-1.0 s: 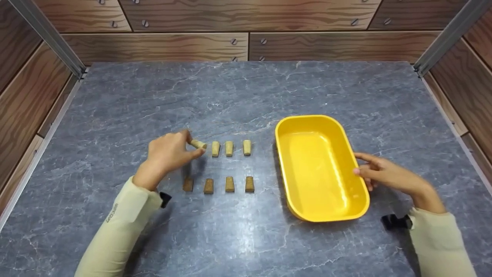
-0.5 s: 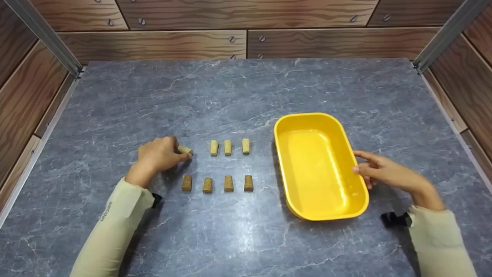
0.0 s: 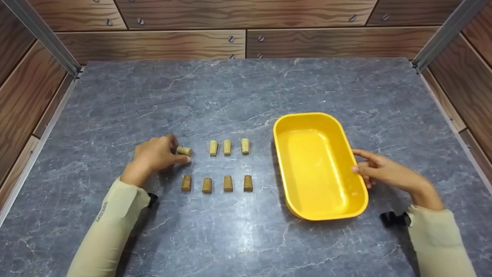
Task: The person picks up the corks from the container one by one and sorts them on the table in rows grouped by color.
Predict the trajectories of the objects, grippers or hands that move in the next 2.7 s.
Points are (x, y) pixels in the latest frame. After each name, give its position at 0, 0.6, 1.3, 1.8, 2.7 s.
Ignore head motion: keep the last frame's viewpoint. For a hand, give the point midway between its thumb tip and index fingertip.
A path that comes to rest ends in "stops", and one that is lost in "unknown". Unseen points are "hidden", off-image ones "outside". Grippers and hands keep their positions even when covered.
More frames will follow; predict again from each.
left hand: (192, 158) (198, 154) (200, 156) (200, 151) (198, 148)

